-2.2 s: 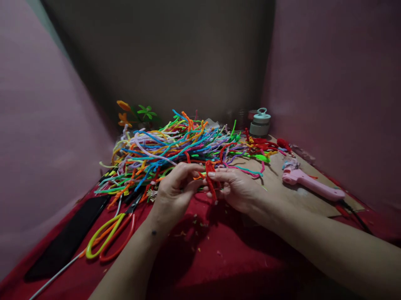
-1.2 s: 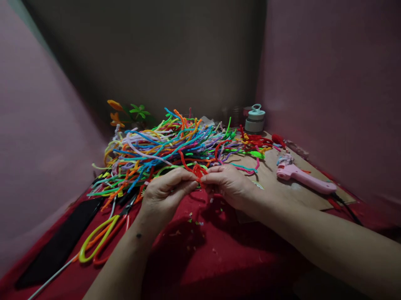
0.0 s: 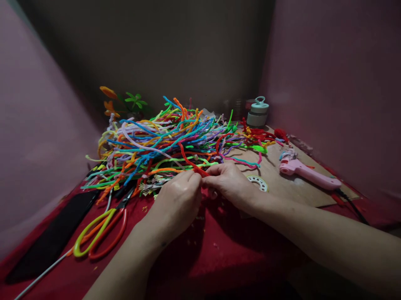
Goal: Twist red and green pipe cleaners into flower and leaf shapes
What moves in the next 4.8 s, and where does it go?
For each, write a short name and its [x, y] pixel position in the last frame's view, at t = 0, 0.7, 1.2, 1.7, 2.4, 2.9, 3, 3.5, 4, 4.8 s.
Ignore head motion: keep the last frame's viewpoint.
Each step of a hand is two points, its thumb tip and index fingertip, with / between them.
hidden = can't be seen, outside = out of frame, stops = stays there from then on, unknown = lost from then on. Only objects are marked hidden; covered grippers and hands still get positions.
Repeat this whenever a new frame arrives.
left hand: [197, 186]/[197, 193] [197, 189]/[202, 195] [202, 181]/[199, 175] [206, 181]/[207, 173] [205, 193]/[207, 172] unknown
right hand: [203, 183]/[208, 189] [203, 186]/[208, 186] [201, 182]/[204, 183] [201, 180]/[203, 184] [199, 178]/[202, 179] [200, 181]/[203, 181] [200, 181]/[203, 182] [200, 170]/[204, 173] [203, 171]/[211, 177] [206, 161]/[209, 169]

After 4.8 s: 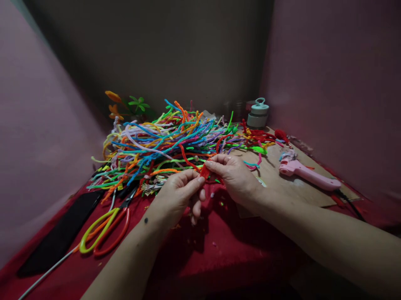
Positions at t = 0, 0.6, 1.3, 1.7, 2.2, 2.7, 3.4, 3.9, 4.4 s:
red pipe cleaner petal: [205, 172] [194, 161] [196, 164] [197, 164] [196, 165] [199, 165] [203, 167] [206, 171] [198, 162]
left hand: [208, 179]/[205, 192] [195, 172]/[192, 176] [199, 177]/[197, 177] [201, 178]/[198, 179] [202, 178]/[199, 177] [203, 177]/[200, 175] [206, 179]/[204, 179] [210, 184]/[208, 187] [203, 175]/[204, 176]
right hand: [205, 162]/[208, 170] [199, 177]/[198, 185] [202, 175]/[204, 174] [202, 170]/[205, 172] [202, 175]/[200, 177] [202, 168]/[208, 175] [204, 162]/[204, 167] [203, 165]/[210, 172] [202, 173]/[206, 177]

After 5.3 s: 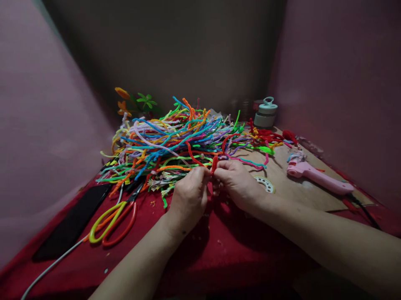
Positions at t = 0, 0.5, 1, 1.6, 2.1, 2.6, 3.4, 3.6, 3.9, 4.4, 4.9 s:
red pipe cleaner petal: [214, 165] [213, 163] [197, 165] [198, 170] [196, 178] [202, 177] [204, 172] [205, 167] [207, 166] [207, 166] [204, 169]
left hand: [207, 178]/[211, 180] [210, 174]/[210, 178] [206, 168]/[207, 173] [208, 174]/[205, 177] [203, 185]/[202, 186] [204, 178]/[203, 180] [205, 174]/[202, 181] [202, 172]/[200, 173] [207, 174]/[204, 180] [207, 173]/[203, 179] [202, 166]/[205, 164]
right hand: [213, 177]/[215, 177] [212, 177]/[213, 177] [208, 178]/[210, 183] [206, 183]/[208, 190] [204, 192]/[205, 196] [203, 189]/[207, 191] [202, 191]/[207, 189] [205, 178]/[209, 178] [207, 175]/[209, 176] [206, 173]/[210, 178] [205, 181]/[211, 183]

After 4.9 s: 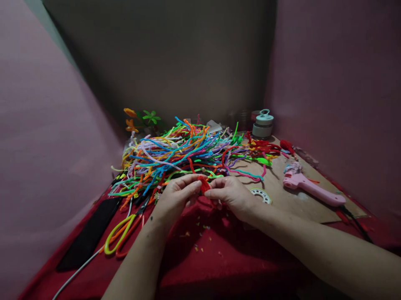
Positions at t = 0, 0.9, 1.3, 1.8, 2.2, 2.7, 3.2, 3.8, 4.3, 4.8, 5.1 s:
red pipe cleaner petal: [204, 185] [203, 186] [202, 185] [206, 192] [204, 192] [206, 188] [209, 178] [209, 181] [216, 177] stops
left hand: [202, 183]/[206, 180] [209, 190]/[207, 195] [208, 189]/[207, 193] [205, 189]/[203, 192] [205, 187]/[202, 190] [206, 184]/[206, 186] [210, 188]/[206, 193] [208, 192]/[204, 196] [217, 197]/[218, 201] [209, 188]/[212, 191] [210, 190]/[213, 195]
right hand: [206, 196]/[211, 198] [209, 202]/[211, 205] [205, 200]/[212, 206] [207, 201]/[213, 207] [205, 202]/[212, 208] [205, 198]/[212, 201] [208, 187]/[212, 189] [206, 191]/[214, 193] [209, 186]/[215, 188] [208, 185]/[209, 187] [208, 186]/[211, 191]

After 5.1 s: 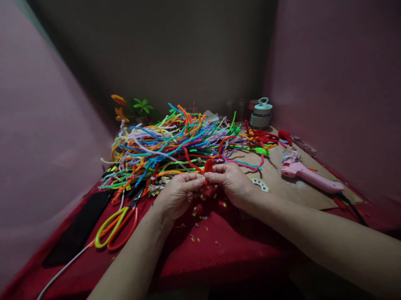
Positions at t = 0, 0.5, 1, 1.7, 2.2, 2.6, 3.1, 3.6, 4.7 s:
red pipe cleaner petal: [209, 167] [200, 176] [203, 177] [206, 171] [209, 167] [213, 164] [213, 163] [214, 162] [217, 161]
left hand: [206, 180]/[209, 185] [202, 180]/[203, 176] [206, 180]/[207, 180] [198, 171]/[197, 175] [207, 182]/[208, 187] [210, 181]/[208, 186] [201, 172]/[210, 181] [211, 182]/[210, 190] [212, 174]/[212, 180]
right hand: [203, 175]/[207, 181] [197, 187]/[208, 195] [204, 191]/[208, 196] [202, 180]/[208, 183] [203, 176]/[208, 178] [206, 172]/[213, 176] [207, 170]/[208, 173] [207, 172]/[211, 175] [208, 168]/[208, 169]

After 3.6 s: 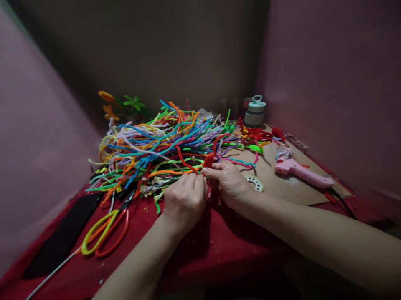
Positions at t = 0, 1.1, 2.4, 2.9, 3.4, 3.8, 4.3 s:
red pipe cleaner petal: [209, 161] [212, 159] [257, 129] [259, 122] [252, 128] hidden hidden
red and yellow pipe cleaner sprig: [243, 128] [243, 128] hidden hidden hidden hidden [240, 117]
left hand: [206, 181]/[205, 189] [206, 173]/[207, 178] [251, 136]/[249, 139] [251, 130]/[249, 132] [246, 127]/[243, 126] [240, 117]/[236, 122] [235, 113]/[234, 116]

